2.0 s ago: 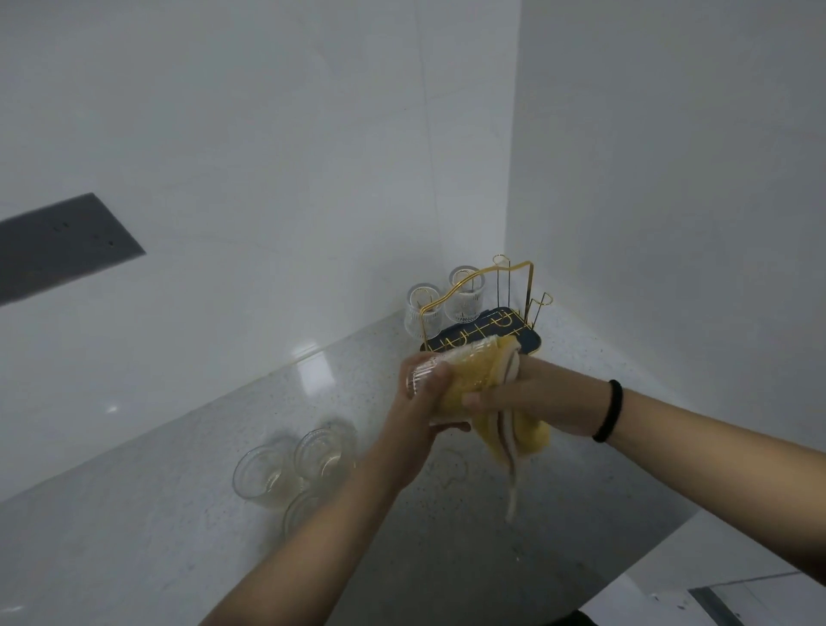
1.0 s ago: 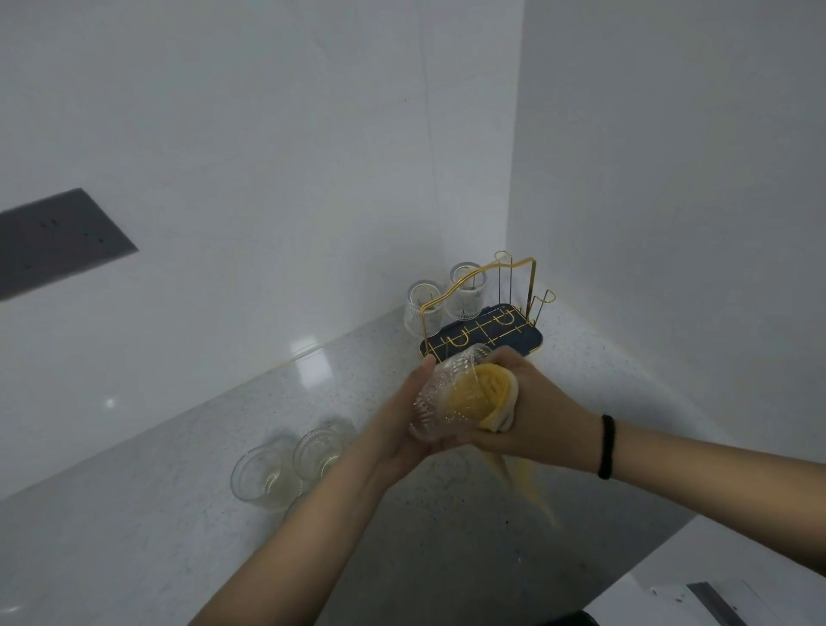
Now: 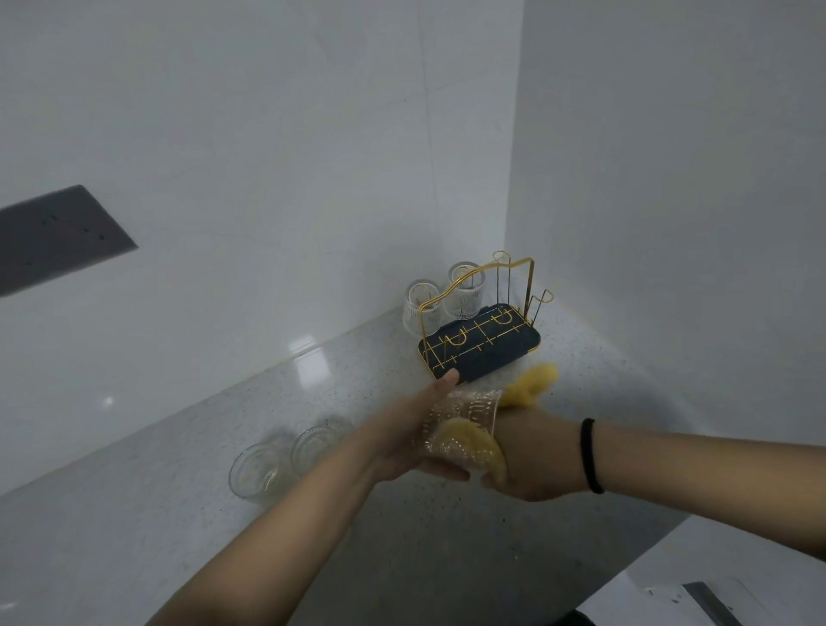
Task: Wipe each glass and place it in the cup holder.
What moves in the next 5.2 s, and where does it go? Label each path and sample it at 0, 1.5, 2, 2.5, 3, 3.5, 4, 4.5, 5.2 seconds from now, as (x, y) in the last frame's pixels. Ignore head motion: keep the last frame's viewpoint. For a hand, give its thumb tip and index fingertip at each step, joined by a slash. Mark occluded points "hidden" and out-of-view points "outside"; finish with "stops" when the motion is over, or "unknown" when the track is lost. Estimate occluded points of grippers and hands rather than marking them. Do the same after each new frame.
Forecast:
clear patterned glass: (462, 428) (433, 347) (413, 327) (420, 330) (439, 336) (465, 383) (468, 353) (480, 340) (505, 313)
yellow cloth: (484, 432) (473, 400) (465, 359) (477, 346) (471, 350) (507, 395) (516, 379) (525, 360) (540, 357)
left hand: (459, 376)/(475, 403) (451, 327)/(463, 330) (430, 305)/(451, 314) (437, 303)/(476, 313) (464, 323)/(488, 323) (473, 371)/(495, 366) (443, 337)/(492, 338) (459, 325)/(510, 359) (495, 304)/(504, 309)
right hand: (463, 469)/(447, 440) (490, 306)/(452, 317) (476, 304)/(432, 315) (473, 296)/(453, 300) (496, 286)/(455, 299) (522, 280)/(519, 333) (535, 272)/(516, 332) (541, 254)/(533, 314) (563, 243)/(555, 291)

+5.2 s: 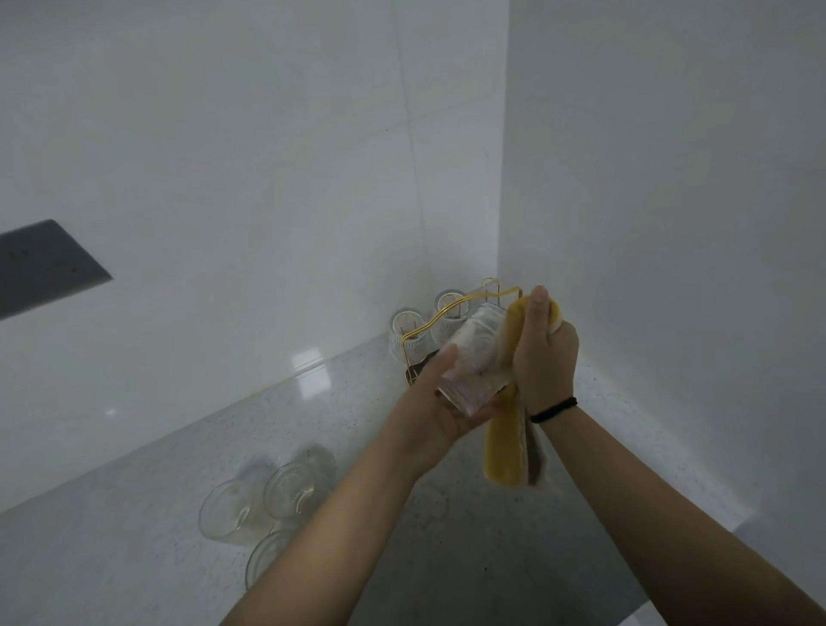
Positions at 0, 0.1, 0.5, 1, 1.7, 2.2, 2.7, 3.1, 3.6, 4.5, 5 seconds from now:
clear patterned glass: (478, 358) (481, 356) (498, 337) (494, 316) (478, 245) (493, 271) (494, 287) (495, 289) (495, 282) (486, 298) (486, 298)
yellow cloth: (512, 407) (520, 395) (531, 367) (528, 343) (540, 317) (532, 309) (529, 311) (528, 314) (527, 312) (384, 434) (365, 503)
left hand: (465, 349)/(478, 352) (468, 343)/(497, 364) (482, 323)/(501, 341) (500, 307)/(485, 316) (484, 243)/(452, 245) (509, 276)/(491, 246) (508, 293)/(488, 266) (495, 275)/(488, 269) (496, 259)/(487, 258) (350, 353)/(356, 357) (318, 471)/(310, 447)
right hand: (538, 285)/(528, 337) (540, 283)/(530, 333) (548, 267)/(545, 313) (545, 254)/(538, 290) (585, 255)/(559, 278) (562, 250)/(535, 280) (561, 254)/(539, 284) (562, 260)/(543, 288) (558, 262)/(536, 284) (397, 400)/(392, 394) (363, 454)/(374, 448)

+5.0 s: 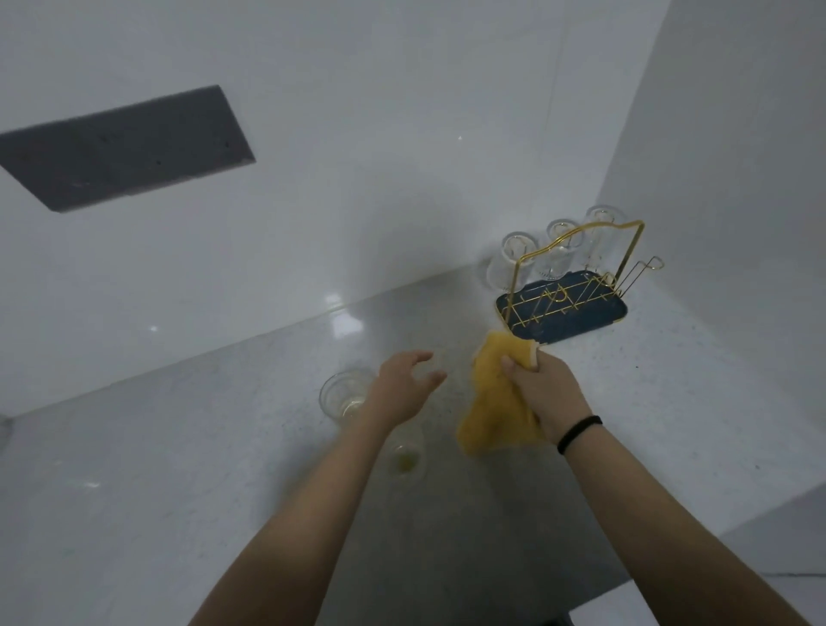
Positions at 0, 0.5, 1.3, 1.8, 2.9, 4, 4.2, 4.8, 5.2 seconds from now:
yellow cloth: (498, 398) (485, 426) (561, 357) (602, 285) (609, 339) (591, 346) (596, 335) (593, 358) (601, 342)
clear patterned glass: hidden (402, 390) (548, 303) (592, 248) (641, 252) (639, 254) (632, 249) (665, 255) (647, 255)
left hand: (444, 368)/(428, 349) (433, 403)/(408, 349) (537, 263)/(526, 288) (586, 238)/(555, 259) (604, 243)/(585, 246) (588, 236)/(588, 242) (612, 238)/(599, 240) (608, 242)/(615, 241) (624, 244)/(617, 245)
right hand: (504, 351)/(505, 352) (493, 365)/(493, 371) (597, 277)/(560, 274) (618, 229)/(586, 227) (629, 219)/(628, 206) (638, 239)/(591, 235) (628, 239)/(602, 226) (627, 229)/(581, 242) (629, 230)/(602, 223)

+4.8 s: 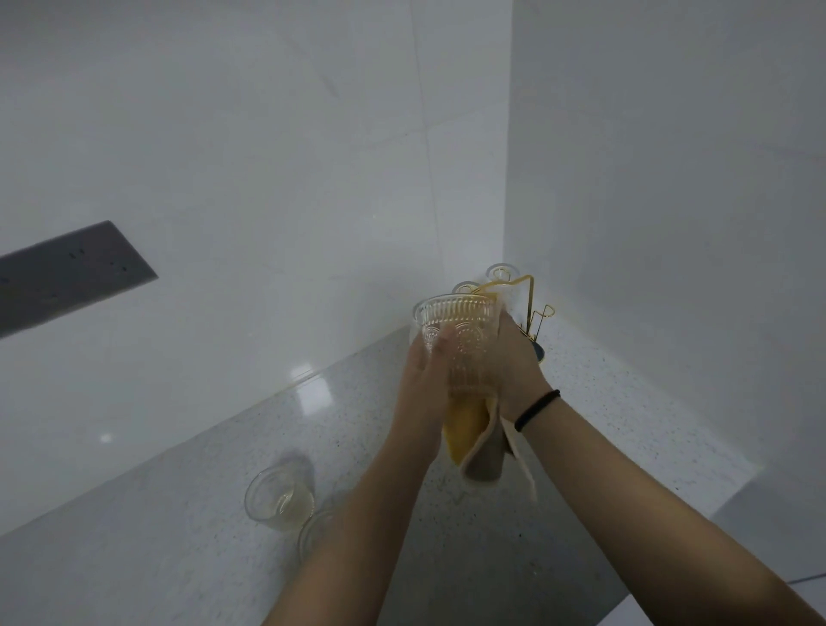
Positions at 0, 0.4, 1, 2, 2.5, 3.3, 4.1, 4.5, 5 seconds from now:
yellow cloth: (480, 419) (481, 404) (488, 412) (500, 398) (494, 378) (493, 403) (502, 431) (491, 407) (490, 401)
clear patterned glass: (458, 343) (452, 341) (463, 353) (468, 350) (443, 365) (461, 391) stops
left hand: (450, 322)/(464, 316) (466, 320)/(470, 318) (459, 330)/(468, 325) (486, 369)/(466, 329) (443, 364)/(435, 348) (453, 365)/(464, 370) (473, 393)/(455, 359) (460, 377)/(457, 364) (462, 366)/(461, 372)
right hand: (484, 300)/(453, 314) (481, 302)/(463, 297) (487, 310)/(469, 312) (510, 296)/(484, 305) (482, 321)/(464, 343) (464, 426)/(439, 404) (489, 394)/(446, 381) (462, 426)/(441, 403) (468, 420)/(445, 401)

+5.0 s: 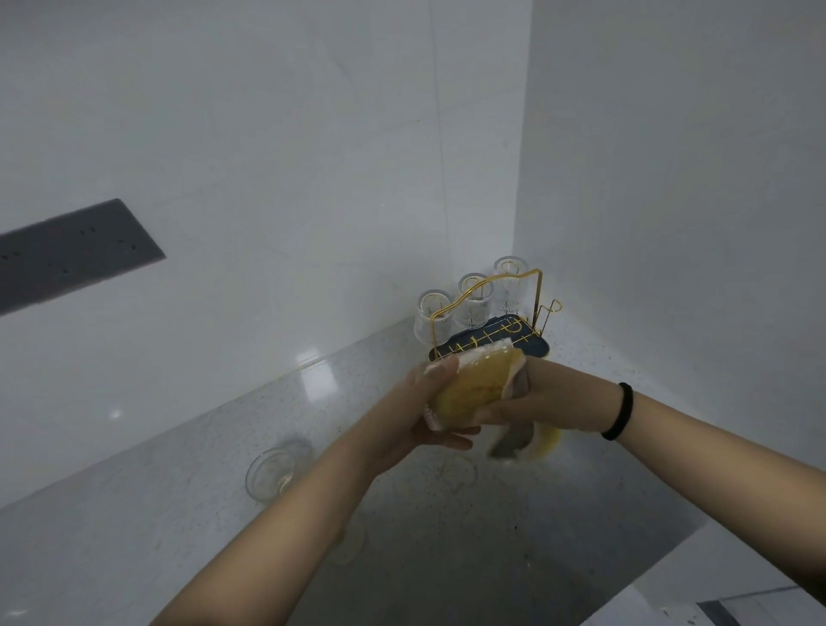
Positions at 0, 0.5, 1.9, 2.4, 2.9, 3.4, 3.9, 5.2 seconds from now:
yellow cloth: (494, 394) (499, 395) (525, 417) (529, 427) (495, 386) (505, 395) (484, 358) (503, 389)
clear patterned glass: (471, 385) (469, 384) (484, 387) (491, 383) (472, 383) (462, 395) (428, 342) (469, 388)
left hand: (467, 358)/(465, 364) (458, 351)/(472, 371) (490, 395)/(489, 367) (499, 411)/(480, 355) (466, 369)/(486, 377) (477, 412)/(475, 370) (435, 311)/(466, 322) (496, 385)/(496, 369)
right hand: (470, 412)/(448, 392) (474, 423)/(445, 394) (501, 437)/(470, 411) (509, 406)/(462, 387) (495, 462)/(472, 411) (465, 379)/(456, 383) (472, 334)/(447, 348) (511, 295)/(483, 353)

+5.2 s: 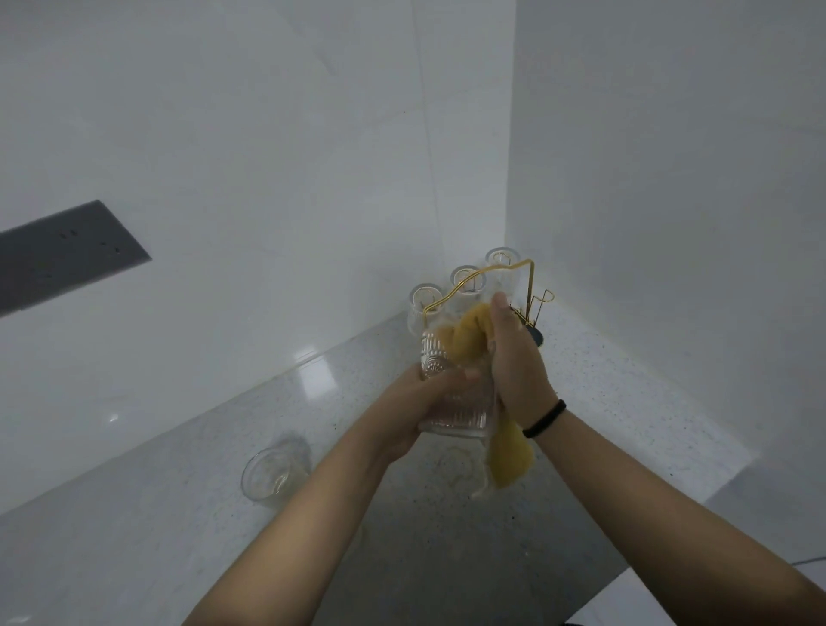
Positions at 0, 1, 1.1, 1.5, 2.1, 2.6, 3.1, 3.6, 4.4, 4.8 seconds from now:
yellow cloth: (490, 381) (497, 365) (486, 334) (491, 332) (519, 333) (540, 319) (551, 297) (572, 338) (519, 347) (514, 357)
clear patterned glass: (457, 381) (453, 345) (455, 350) (456, 344) (485, 329) (505, 306) (513, 317) (477, 290) (464, 345) (462, 344)
left hand: (483, 377)/(484, 361) (469, 354)/(452, 336) (434, 334)/(475, 342) (438, 328)/(480, 332) (496, 331)/(477, 317) (531, 323)/(482, 297) (495, 307)/(521, 320) (479, 277)/(443, 269) (482, 346)/(456, 306) (484, 346)/(450, 307)
right hand: (496, 286)/(470, 346) (492, 264)/(494, 323) (498, 266)/(499, 319) (507, 257)/(508, 312) (557, 240)/(546, 292) (573, 221)/(567, 267) (589, 231)/(587, 260) (593, 261)/(595, 287) (535, 290)/(529, 316) (528, 302)/(521, 328)

